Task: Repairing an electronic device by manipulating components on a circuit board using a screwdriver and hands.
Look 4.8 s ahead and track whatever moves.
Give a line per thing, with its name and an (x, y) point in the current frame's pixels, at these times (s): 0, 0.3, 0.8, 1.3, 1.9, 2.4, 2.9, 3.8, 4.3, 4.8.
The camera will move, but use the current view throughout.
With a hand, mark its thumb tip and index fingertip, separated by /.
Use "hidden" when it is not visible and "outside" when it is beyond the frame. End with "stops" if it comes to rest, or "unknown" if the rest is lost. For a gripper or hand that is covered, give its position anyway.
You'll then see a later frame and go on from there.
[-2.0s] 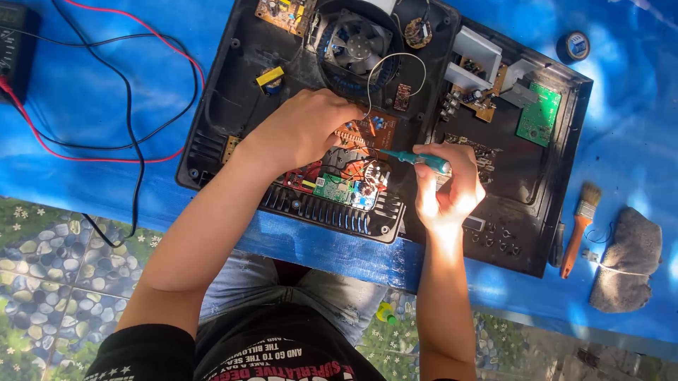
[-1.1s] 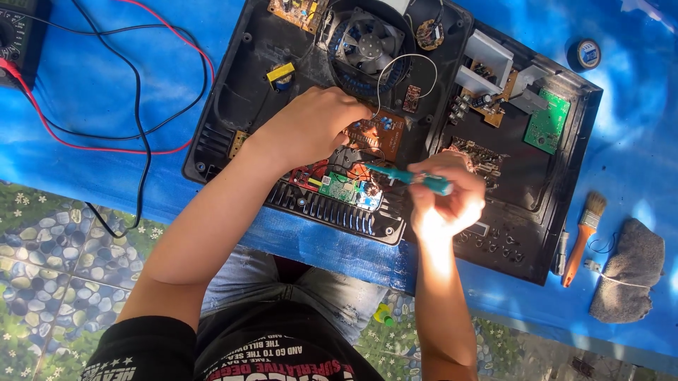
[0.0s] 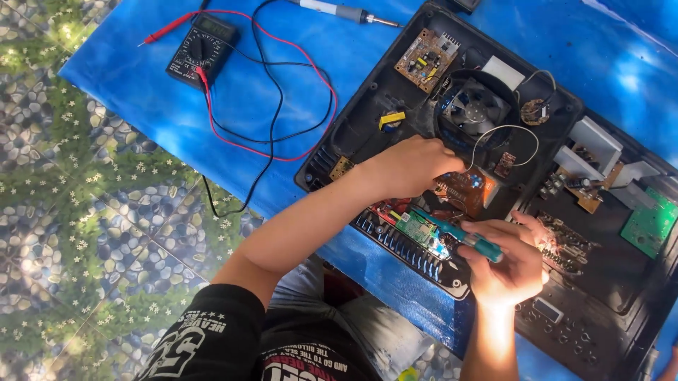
teal screwdriver: (456, 233) (498, 245) (498, 247) (528, 255) (515, 236) (505, 234) (540, 218) (537, 108) (525, 108) (523, 111)
left hand: (430, 182)/(461, 172) (433, 188)/(449, 178) (436, 188)/(452, 177) (435, 190)/(452, 177) (431, 188)/(456, 179) (431, 194)/(447, 180) (433, 196)/(450, 176) (441, 183)/(457, 151) stops
right hand: (453, 246)/(485, 240) (517, 266)/(516, 241) (513, 265)/(530, 248) (564, 278)/(562, 260) (541, 250)/(558, 244) (532, 253)/(543, 238) (544, 243)/(564, 247) (544, 102)/(564, 91) (526, 103)/(533, 92) (527, 104)/(530, 100)

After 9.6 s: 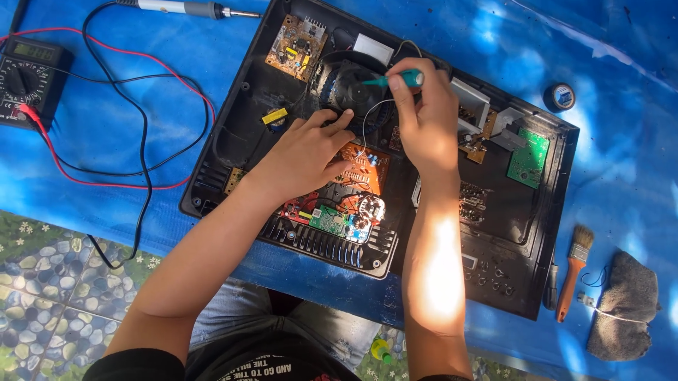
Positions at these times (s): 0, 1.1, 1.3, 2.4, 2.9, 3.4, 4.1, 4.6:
teal screwdriver: (389, 81) (386, 86) (388, 86) (444, 82) (444, 86) (458, 84) (456, 85) (464, 90)
right hand: (393, 79)/(390, 74) (394, 78)/(392, 75) (393, 82)/(389, 79) (442, 75)/(447, 73) (444, 75)/(449, 77) (458, 79)/(464, 74) (467, 75)/(465, 72) (480, 72)/(472, 75)

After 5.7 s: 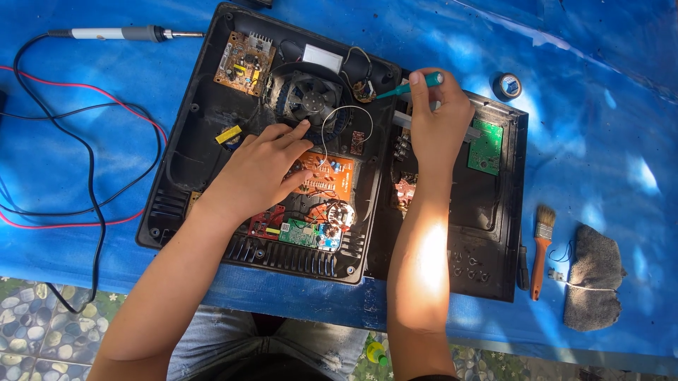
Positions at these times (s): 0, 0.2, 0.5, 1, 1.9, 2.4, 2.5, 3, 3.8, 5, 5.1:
teal screwdriver: (407, 88) (404, 90) (406, 89) (407, 80) (408, 90) (406, 88) (406, 87) (394, 81) (411, 98) (658, 206) (529, 178)
left hand: (308, 174)/(305, 146) (308, 174)/(304, 146) (309, 175)/(305, 147) (310, 174)/(306, 146) (308, 172)/(309, 146) (307, 171)/(310, 146) (307, 171)/(310, 145) (309, 172)/(304, 146) (309, 172)/(305, 146) (321, 170)/(329, 138) (329, 163)/(334, 131)
right hand: (414, 76)/(415, 77) (407, 78)/(410, 81) (411, 77)/(412, 81) (406, 76)/(412, 70) (417, 70)/(413, 74) (415, 72)/(409, 74) (414, 71)/(408, 73) (394, 76)/(400, 72) (415, 77)/(416, 88) (636, 203)/outside (529, 197)/(546, 191)

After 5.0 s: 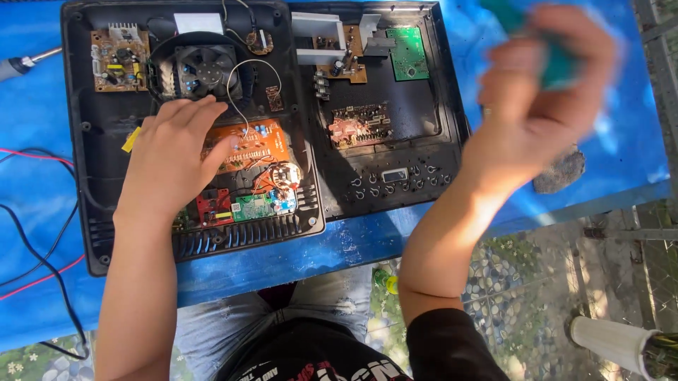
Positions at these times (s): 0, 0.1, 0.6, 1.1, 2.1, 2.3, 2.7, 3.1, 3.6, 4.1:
teal screwdriver: (535, 42) (421, 66) (410, 129) (419, 138) (416, 135) (416, 141) (415, 141) (386, 134) (231, 133) (319, 181)
small yellow and blue transformer: (132, 140) (132, 140) (132, 140) (132, 140) (132, 140) (132, 140) (132, 140) (129, 141) (118, 141) (124, 179)
left hand: (228, 144)/(219, 106) (229, 132)/(216, 97) (224, 133)/(210, 97) outside outside (79, 80)/(71, 105) (69, 110)/(81, 110) (125, 153)/(118, 125) (110, 157)/(105, 125) (107, 207)/(74, 156)
right hand: (519, 48)/(552, 20) (429, 87)/(441, 73) (419, 142)/(424, 137) (434, 151)/(437, 146) (439, 143)/(437, 139) (437, 144)/(435, 143) (438, 144)/(434, 143) (399, 146)/(401, 133) (236, 135)/(240, 121) (304, 195)/(304, 164)

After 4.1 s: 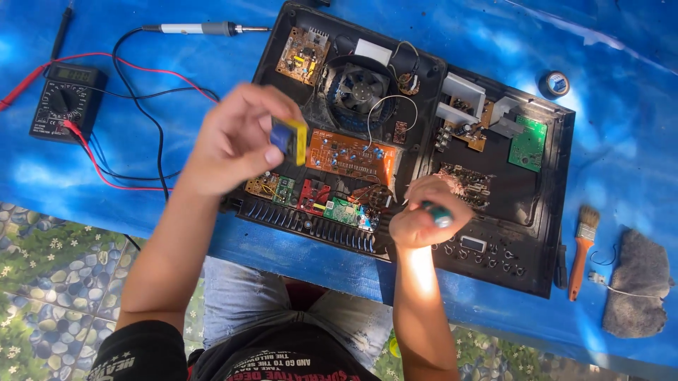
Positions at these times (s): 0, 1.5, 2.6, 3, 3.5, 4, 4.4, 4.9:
teal screwdriver: (435, 213) (372, 239) (377, 245) (372, 245) (370, 254) (362, 260) (363, 253) (361, 234)
small yellow and blue transformer: (290, 141) (336, 215) (362, 228) (352, 223) (338, 227) (336, 224) (339, 220) (321, 197)
left hand: (281, 155)/(284, 111) (337, 232)/(325, 173) (365, 244)/(357, 211) (357, 240)/(351, 203) (345, 230)/(332, 214) (337, 222)/(326, 209) (336, 219)/(329, 209) (320, 204)/(327, 182)
right hand: (420, 217)/(426, 194) (338, 220)/(350, 194) (349, 250)/(364, 196) (338, 234)/(358, 194) (354, 232)/(357, 221) (341, 230)/(340, 222) (345, 233)/(358, 217) (320, 220)/(351, 177)

